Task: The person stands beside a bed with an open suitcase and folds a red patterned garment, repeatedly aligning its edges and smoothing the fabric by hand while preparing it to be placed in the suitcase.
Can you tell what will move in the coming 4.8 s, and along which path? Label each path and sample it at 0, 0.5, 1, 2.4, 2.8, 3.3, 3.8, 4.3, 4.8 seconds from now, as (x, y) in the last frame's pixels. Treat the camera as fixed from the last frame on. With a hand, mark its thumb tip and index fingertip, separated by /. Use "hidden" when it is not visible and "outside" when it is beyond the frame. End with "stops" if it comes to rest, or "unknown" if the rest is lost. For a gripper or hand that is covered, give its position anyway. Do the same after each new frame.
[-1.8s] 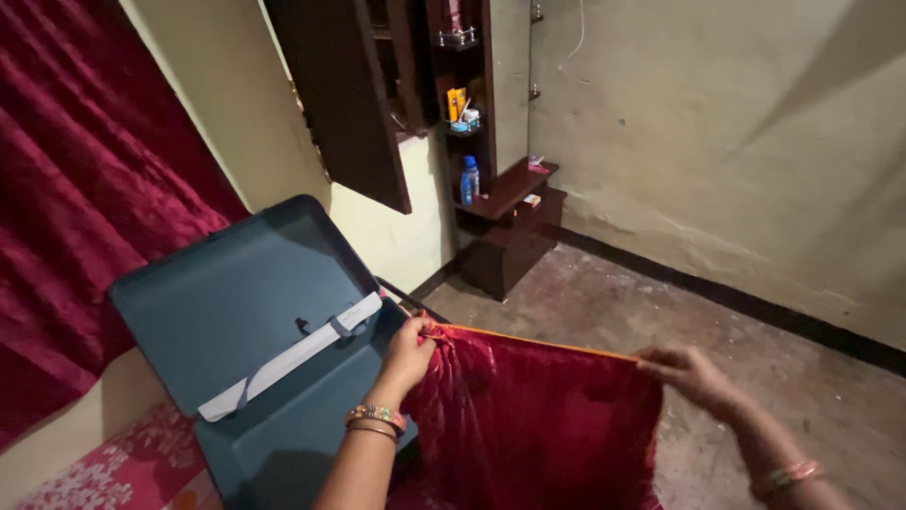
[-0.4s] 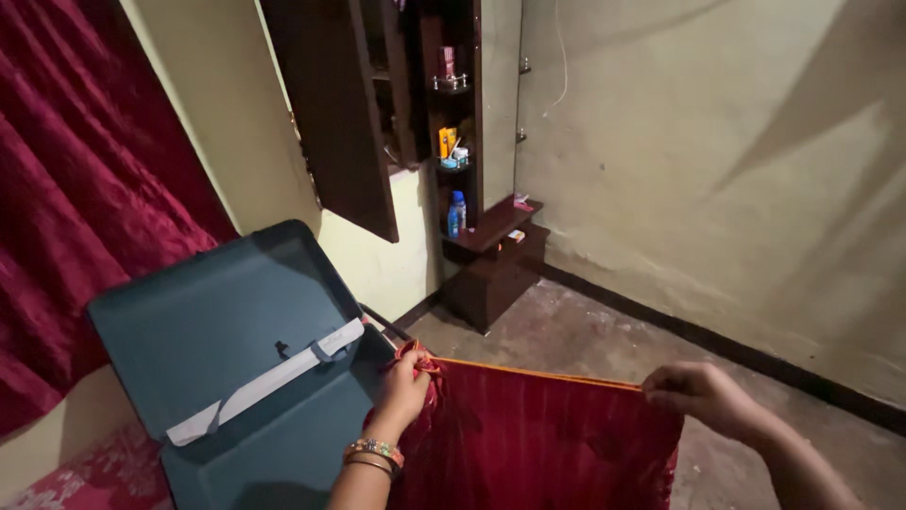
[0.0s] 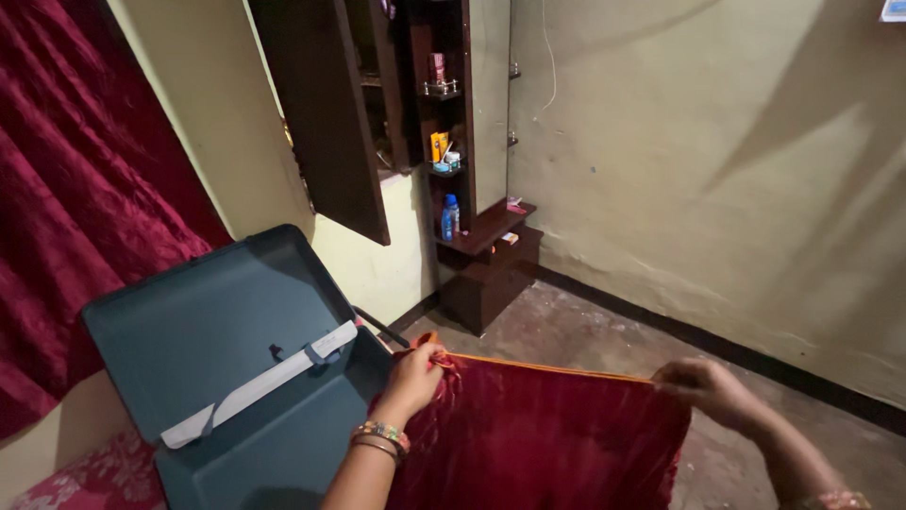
red patterned garment with orange trim: (549, 439) (543, 415) (411, 360) (449, 406) (459, 404) (463, 441) (448, 473) (495, 508) (517, 507)
left hand: (440, 364)/(439, 349) (407, 354)/(409, 339) (201, 299)/(208, 277) (332, 374)/(340, 361) (354, 372)/(363, 361) (387, 380)/(366, 367) (459, 421)/(456, 398) (498, 419)/(495, 413) (528, 388)/(520, 382)
right hand: (659, 387)/(656, 386) (649, 299)/(640, 292) (507, 244)/(494, 231) (528, 309)/(526, 313) (548, 299)/(541, 304) (499, 350)/(499, 350) (466, 413)/(464, 411) (522, 421)/(519, 410) (556, 484)/(551, 463)

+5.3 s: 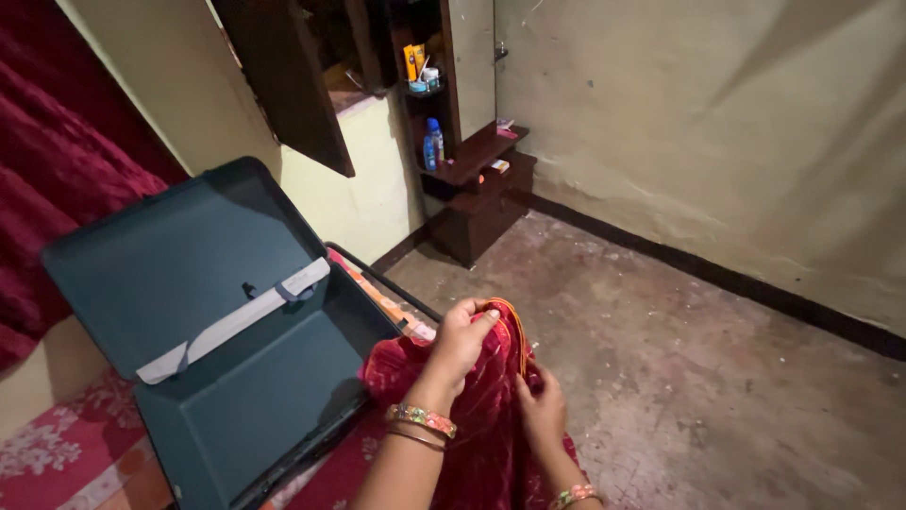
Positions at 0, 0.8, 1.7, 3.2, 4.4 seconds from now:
red patterned garment with orange trim: (474, 418) (499, 430) (490, 429) (498, 412) (488, 395)
left hand: (495, 311)/(499, 307) (453, 304)/(458, 302) (439, 298)/(444, 293) (432, 285)/(439, 280) (371, 302)/(377, 294)
right hand: (520, 377)/(530, 364) (565, 360)/(564, 357) (559, 399)/(557, 387) (584, 350)/(582, 339) (586, 286)/(583, 284)

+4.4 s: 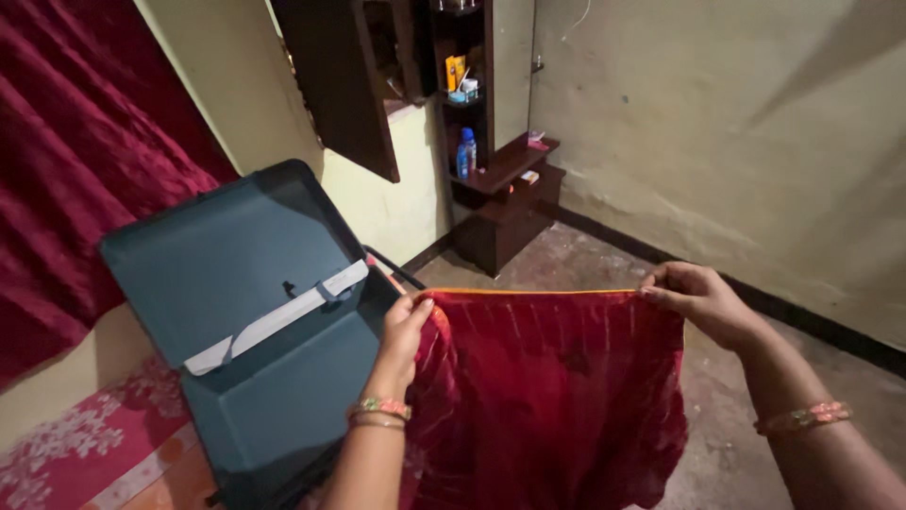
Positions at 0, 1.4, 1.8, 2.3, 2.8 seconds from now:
red patterned garment with orange trim: (545, 397) (511, 406) stops
left hand: (428, 300)/(433, 292) (488, 316)/(492, 293) (481, 296)/(480, 284) (450, 266)/(450, 257) (451, 257)/(451, 248)
right hand: (650, 293)/(644, 291) (496, 307)/(492, 300) (529, 326)/(525, 326) (572, 374)/(573, 357) (592, 406)/(584, 390)

